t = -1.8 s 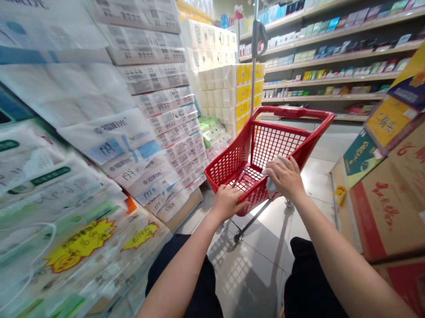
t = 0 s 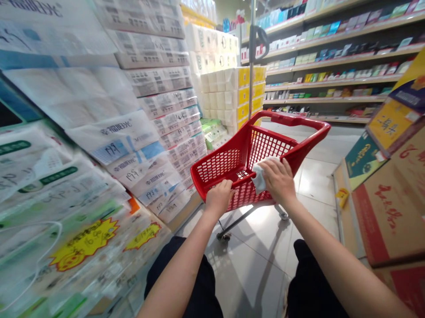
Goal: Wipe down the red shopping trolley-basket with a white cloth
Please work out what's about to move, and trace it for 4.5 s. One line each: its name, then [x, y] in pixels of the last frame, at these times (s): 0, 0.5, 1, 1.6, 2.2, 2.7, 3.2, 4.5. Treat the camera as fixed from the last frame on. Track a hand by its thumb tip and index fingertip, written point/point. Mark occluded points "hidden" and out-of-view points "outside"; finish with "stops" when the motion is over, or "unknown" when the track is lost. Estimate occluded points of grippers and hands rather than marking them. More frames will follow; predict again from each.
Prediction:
white cloth: [260, 178] [268, 174] [259, 187] [239, 203] [262, 197] [275, 196] [258, 201] [258, 210]
left hand: [234, 191]/[231, 188] [236, 192]/[232, 188] [234, 200]/[232, 184] [234, 206]/[233, 194] [240, 197]/[233, 188] [242, 199]/[241, 190] [248, 199]/[243, 195] [249, 203]/[253, 186]
right hand: [264, 174]/[258, 164] [275, 170]/[270, 159] [266, 176]/[260, 167] [240, 196]/[238, 188] [260, 184]/[259, 179] [272, 195]/[270, 182] [258, 198]/[260, 193] [256, 197]/[260, 196]

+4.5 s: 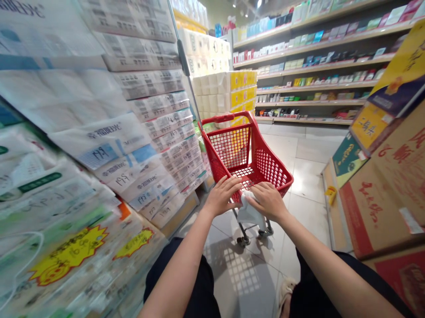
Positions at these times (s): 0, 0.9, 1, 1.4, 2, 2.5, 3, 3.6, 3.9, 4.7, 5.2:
red shopping trolley: [242, 163] [250, 164] [251, 166] [252, 173] [248, 178] [245, 178] [250, 178] [247, 181] [248, 182] [251, 183] [261, 184]
white cloth: [250, 210] [282, 210] [289, 210] [300, 204] [281, 200] [292, 204] [284, 207] [281, 195] [266, 194] [223, 191] [249, 195]
left hand: [241, 203]/[245, 187] [272, 197]/[273, 188] [279, 200]/[280, 187] [268, 185]/[267, 180] [267, 195]/[276, 180] [272, 199]/[278, 182] [277, 196]/[283, 182] [317, 198]/[314, 194] [319, 201]/[318, 197] [255, 189]/[253, 186] [253, 190]/[259, 181]
right hand: [248, 197]/[252, 197] [277, 197]/[282, 197] [285, 197]/[289, 196] [304, 190]/[304, 188] [288, 192]/[286, 186] [308, 186]/[304, 189] [290, 188]/[282, 183] [330, 186]/[315, 187] [329, 188]/[318, 192] [308, 194]/[303, 194] [281, 197]/[280, 185]

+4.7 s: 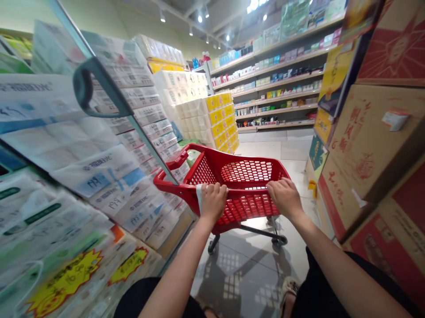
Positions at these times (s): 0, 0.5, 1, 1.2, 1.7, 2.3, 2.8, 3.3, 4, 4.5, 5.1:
red shopping trolley: [224, 187] [232, 187] [230, 186] [231, 186] [229, 185] [227, 180] [222, 180] [218, 180] [217, 181] [217, 180] [221, 181]
white cloth: [201, 197] [223, 197] [226, 197] [228, 200] [205, 189] [254, 198] [232, 189] [252, 200] [265, 204] [259, 207] [267, 210]
left hand: [227, 191]/[226, 189] [225, 192]/[230, 184] [247, 193]/[248, 187] [231, 192]/[233, 185] [222, 185]/[220, 186] [257, 192]/[261, 184] [253, 193]/[252, 187] [241, 186]/[244, 176] [237, 189]/[237, 191] [238, 191]/[235, 194] [226, 190]/[224, 195]
right hand: [268, 188]/[267, 189] [250, 195]/[248, 184] [249, 197]/[247, 188] [254, 196]/[252, 186] [267, 192]/[270, 186] [267, 193]/[272, 189] [262, 195]/[264, 193] [261, 189]/[259, 178] [264, 192]/[264, 190] [254, 196]/[254, 193] [267, 197]/[261, 195]

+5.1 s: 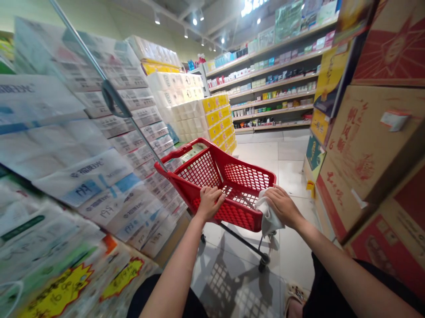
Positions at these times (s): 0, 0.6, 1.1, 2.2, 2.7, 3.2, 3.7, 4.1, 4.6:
red shopping trolley: [219, 185] [221, 183] [222, 183] [223, 186] [233, 185] [231, 187] [227, 188] [223, 191] [223, 192]
white cloth: [268, 215] [251, 219] [246, 225] [249, 231] [250, 229] [250, 231] [251, 205] [245, 183] [236, 239]
left hand: [224, 194]/[222, 199] [237, 203]/[239, 202] [238, 200]/[233, 204] [215, 205]/[211, 207] [235, 206]/[232, 210] [232, 209]/[229, 212] [233, 216]/[231, 222] [226, 221]/[225, 226] [225, 220]/[224, 224]
right hand: [267, 201]/[262, 199] [250, 208]/[248, 204] [240, 217]/[243, 212] [247, 218]/[246, 217] [248, 220]/[244, 216] [244, 218]/[242, 218] [252, 195]/[245, 195] [245, 176]/[242, 177] [239, 235]/[235, 230]

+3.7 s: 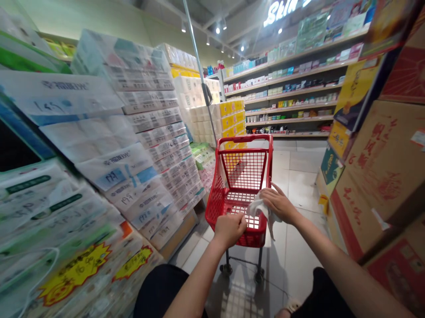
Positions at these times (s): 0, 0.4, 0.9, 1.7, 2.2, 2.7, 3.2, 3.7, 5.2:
white cloth: [263, 210] [257, 189] [247, 241] [253, 232] [251, 244] [244, 238] [250, 236] [239, 236] [183, 214]
left hand: [244, 218]/[241, 224] [237, 222]/[236, 227] [236, 221]/[235, 225] [238, 222]/[237, 224] [242, 223]/[238, 222] [233, 231]/[232, 215] [236, 230]/[232, 215] [240, 227]/[244, 215] [198, 218]/[203, 220]
right hand: [265, 201]/[258, 200] [258, 182]/[255, 182] [251, 237]/[246, 232] [253, 226]/[248, 223] [261, 240]/[250, 226] [243, 229]/[246, 229] [255, 230]/[253, 225] [239, 234]/[240, 221] [255, 210]/[246, 194]

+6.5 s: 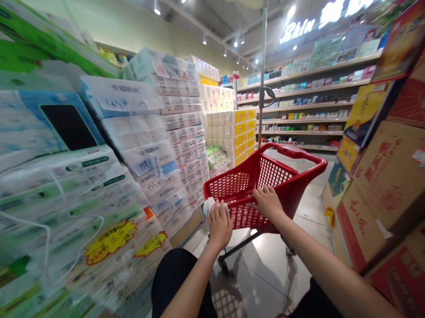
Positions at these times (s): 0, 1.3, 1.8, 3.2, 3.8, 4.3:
red shopping trolley: [258, 193] [254, 197] [248, 195] [248, 191] [260, 193] [264, 195]
white cloth: [211, 208] [229, 209] [260, 207] [256, 207] [288, 212] [299, 220]
left hand: [226, 218]/[224, 202] [231, 197]/[230, 199] [262, 194]/[261, 191] [259, 186]/[265, 179] [277, 191]/[282, 188] [277, 191]/[277, 189]
right hand: [248, 201]/[255, 196] [284, 194]/[291, 187] [270, 197]/[277, 191] [267, 195]/[262, 180] [295, 200]/[284, 189] [281, 195]/[283, 188]

